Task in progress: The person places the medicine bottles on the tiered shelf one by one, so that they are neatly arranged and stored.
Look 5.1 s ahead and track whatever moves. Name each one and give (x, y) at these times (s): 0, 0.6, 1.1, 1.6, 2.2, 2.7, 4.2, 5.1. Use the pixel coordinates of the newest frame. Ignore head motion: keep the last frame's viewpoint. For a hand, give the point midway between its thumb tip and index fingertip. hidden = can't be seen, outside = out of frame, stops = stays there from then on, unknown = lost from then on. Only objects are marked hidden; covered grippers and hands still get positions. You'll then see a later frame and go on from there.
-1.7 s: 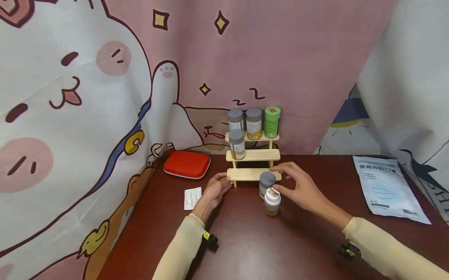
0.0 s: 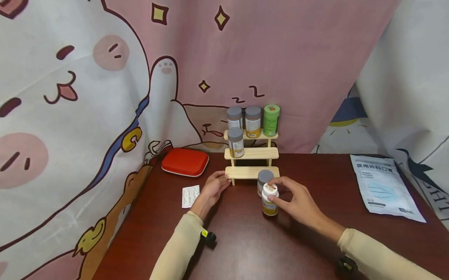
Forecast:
white medicine bottle with yellow label: (270, 200) (271, 190) (268, 171) (260, 156) (255, 145) (255, 145) (252, 142) (253, 142)
right hand: (274, 192) (274, 180) (274, 161) (265, 150) (264, 141) (262, 142) (256, 136) (269, 143)

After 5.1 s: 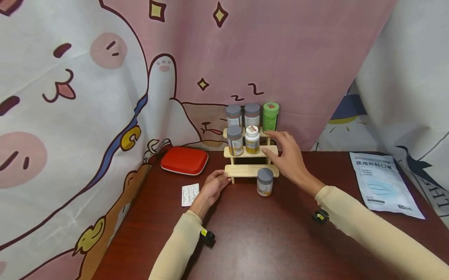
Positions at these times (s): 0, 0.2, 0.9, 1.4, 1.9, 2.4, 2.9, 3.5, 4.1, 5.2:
gray-capped medicine bottle: (265, 182) (265, 182) (264, 182) (265, 183) (265, 183) (265, 180) (271, 167) (276, 150) (272, 143) (269, 140)
right hand: (269, 141) (271, 149) (269, 176) (269, 177) (270, 179) (271, 175) (276, 161) (282, 147) (279, 141) (276, 134)

